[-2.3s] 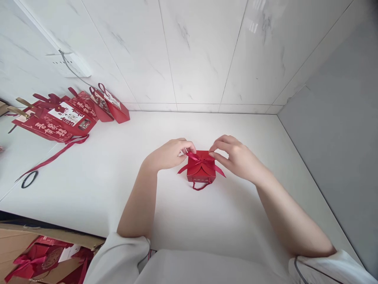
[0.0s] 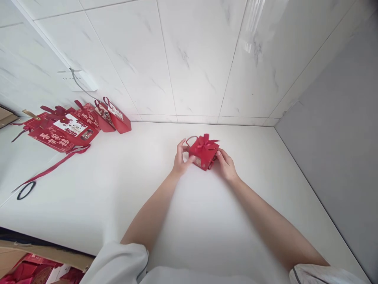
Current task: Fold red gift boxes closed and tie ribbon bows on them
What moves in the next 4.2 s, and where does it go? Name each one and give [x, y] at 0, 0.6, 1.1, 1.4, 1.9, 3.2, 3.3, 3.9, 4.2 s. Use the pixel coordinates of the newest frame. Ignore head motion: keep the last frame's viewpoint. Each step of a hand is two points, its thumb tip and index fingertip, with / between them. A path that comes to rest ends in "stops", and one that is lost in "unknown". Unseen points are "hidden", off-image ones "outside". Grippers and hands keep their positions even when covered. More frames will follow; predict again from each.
red gift box with ribbon bow and cord handles: [204, 153] [201, 166] [201, 144] [201, 144] [200, 150] [201, 153] stops
left hand: [195, 155]/[186, 141] [185, 152]/[185, 153] [162, 139]/[161, 142] [159, 138]/[158, 142] [170, 157]/[168, 162] [193, 151]/[196, 158] [190, 149]/[192, 161] [192, 152]/[195, 153] [194, 155]/[199, 155]
right hand: [218, 152]/[212, 149] [224, 151]/[221, 153] [246, 136]/[248, 138] [247, 135]/[250, 136] [239, 137]/[233, 140] [217, 151]/[213, 157] [217, 152]/[211, 154] [218, 151]/[216, 145] [215, 153]/[209, 151]

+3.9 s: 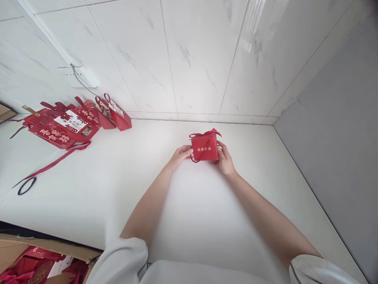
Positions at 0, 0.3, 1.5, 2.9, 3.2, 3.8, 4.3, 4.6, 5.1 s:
red gift box with ribbon bow and cord handles: [204, 148] [204, 150] [201, 143] [199, 140] [201, 141] [201, 146] [207, 146] [204, 145] [202, 144]
left hand: [192, 149]/[195, 150] [194, 152]/[199, 152] [181, 143]/[186, 151] [188, 143]/[190, 138] [190, 146]/[187, 134] [194, 150]/[195, 136] [198, 155]/[191, 135] [196, 151]/[187, 136] [192, 146]/[184, 136]
right hand: [218, 148]/[216, 142] [215, 149]/[208, 148] [208, 155]/[209, 147] [211, 154]/[207, 146] [222, 145]/[206, 147] [218, 147]/[214, 144] [215, 149]/[210, 145] stops

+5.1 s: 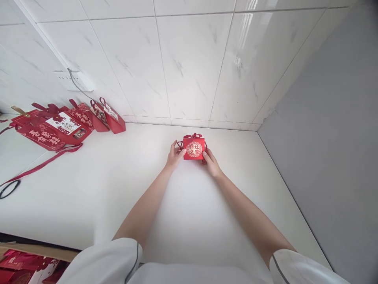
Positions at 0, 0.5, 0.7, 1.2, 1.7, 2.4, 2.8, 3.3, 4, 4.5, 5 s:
red gift box with ribbon bow and cord handles: [194, 148] [194, 146] [194, 146] [188, 145] [198, 165] [188, 155] [187, 166] [199, 182] [198, 171] [198, 167] [182, 155]
left hand: [185, 150]/[177, 141] [183, 146]/[178, 140] [184, 147]/[182, 143] [172, 145]/[180, 144] [169, 148]/[182, 146] [173, 147]/[188, 147] [189, 183]/[171, 152] [183, 187]/[182, 170] [198, 191]/[192, 164] [193, 181]/[182, 154] [184, 169]/[171, 157]
right hand: [204, 152]/[200, 148] [203, 152]/[203, 147] [203, 151]/[204, 145] [211, 152]/[208, 147] [225, 154]/[213, 161] [221, 152]/[214, 156] [217, 153]/[212, 157] [211, 154]/[209, 157] [206, 158]/[205, 159] stops

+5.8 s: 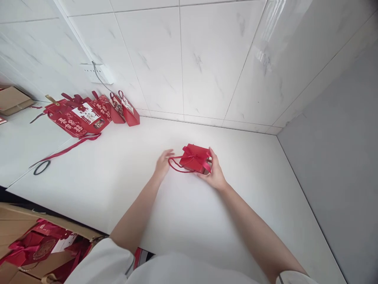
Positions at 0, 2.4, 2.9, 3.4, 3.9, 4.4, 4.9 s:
red gift box with ribbon bow and cord handles: [196, 159] hidden hidden [46, 238] hidden hidden hidden
red triangular gift box with white panel and window: [131, 113] [131, 113] [131, 113] [131, 113] [130, 115] [141, 119] [166, 135]
right hand: [196, 174]/[210, 147] [202, 174]/[200, 168] [199, 173]/[198, 170] [197, 171]/[195, 168] [197, 168]/[194, 166] [197, 165]/[194, 165] [198, 164]/[196, 158]

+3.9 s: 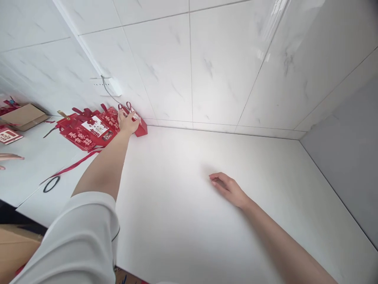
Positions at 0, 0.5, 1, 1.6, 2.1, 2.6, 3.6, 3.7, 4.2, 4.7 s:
red triangular gift box with white panel and window: [138, 125] [150, 129] [179, 146] [203, 154] [216, 161] [220, 163] [218, 162] stops
left hand: [141, 119]/[134, 114] [157, 126]/[150, 119] [167, 131]/[158, 118] [198, 162]/[197, 156] [195, 162]/[197, 148] [209, 172]/[211, 159] [203, 169]/[209, 158] stops
right hand: [215, 183]/[210, 179] [214, 178]/[210, 178] [215, 178]/[212, 170] [223, 171]/[224, 158] [235, 163]/[226, 154] [227, 174]/[222, 159] [225, 176]/[222, 160] [227, 172]/[220, 162] [223, 177]/[223, 160] [223, 175]/[224, 159]

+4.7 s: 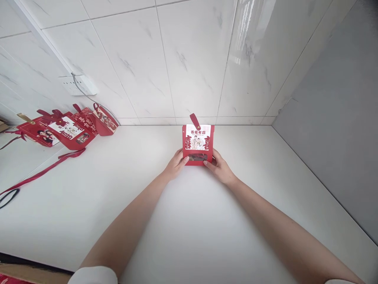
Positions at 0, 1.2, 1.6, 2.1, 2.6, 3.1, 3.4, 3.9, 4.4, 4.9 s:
red triangular gift box with white panel and window: [198, 145] [196, 158] [200, 161] [201, 162] stops
left hand: [188, 157]/[192, 148] [181, 157]/[178, 141] [182, 153]/[186, 145] [182, 154]/[186, 147] [186, 153]/[186, 139] [191, 158]/[189, 146] stops
right hand: [205, 161]/[204, 146] [209, 164]/[219, 145] [221, 152]/[217, 144] [220, 151]/[214, 146] [220, 152]/[214, 146] [218, 153]/[214, 143] [211, 153]/[208, 146] [201, 153]/[199, 146] [203, 156]/[196, 152] [212, 150]/[201, 144]

